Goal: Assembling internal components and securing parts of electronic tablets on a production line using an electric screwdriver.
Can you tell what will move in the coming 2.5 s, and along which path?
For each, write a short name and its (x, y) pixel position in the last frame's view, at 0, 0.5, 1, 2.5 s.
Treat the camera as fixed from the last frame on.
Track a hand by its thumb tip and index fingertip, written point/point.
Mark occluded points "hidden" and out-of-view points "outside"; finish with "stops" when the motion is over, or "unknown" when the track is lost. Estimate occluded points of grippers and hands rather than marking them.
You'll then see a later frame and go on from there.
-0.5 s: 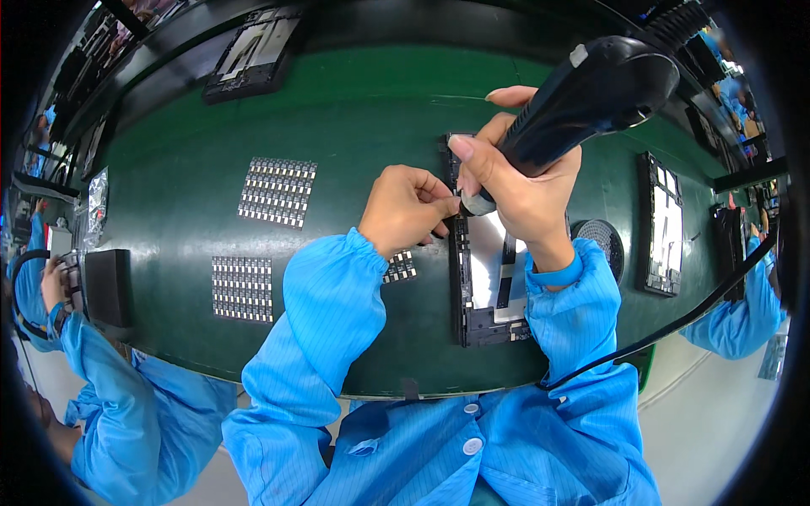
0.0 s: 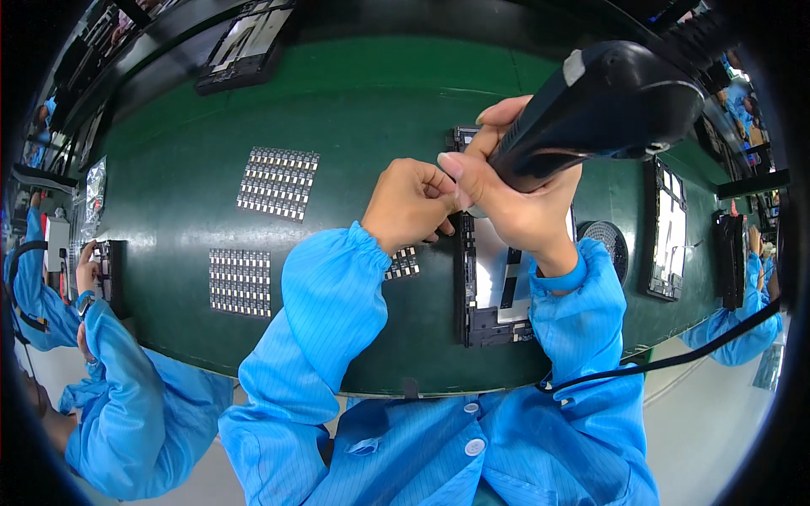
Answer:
black electric screwdriver: (589, 111) (587, 121) (708, 213) (701, 247)
left hand: (462, 199)/(456, 204) (361, 218)/(354, 204) (392, 269)/(376, 241) (426, 269)/(428, 266)
right hand: (450, 159)/(481, 109) (448, 166)/(480, 114) (646, 228)/(669, 132) (632, 226)/(660, 208)

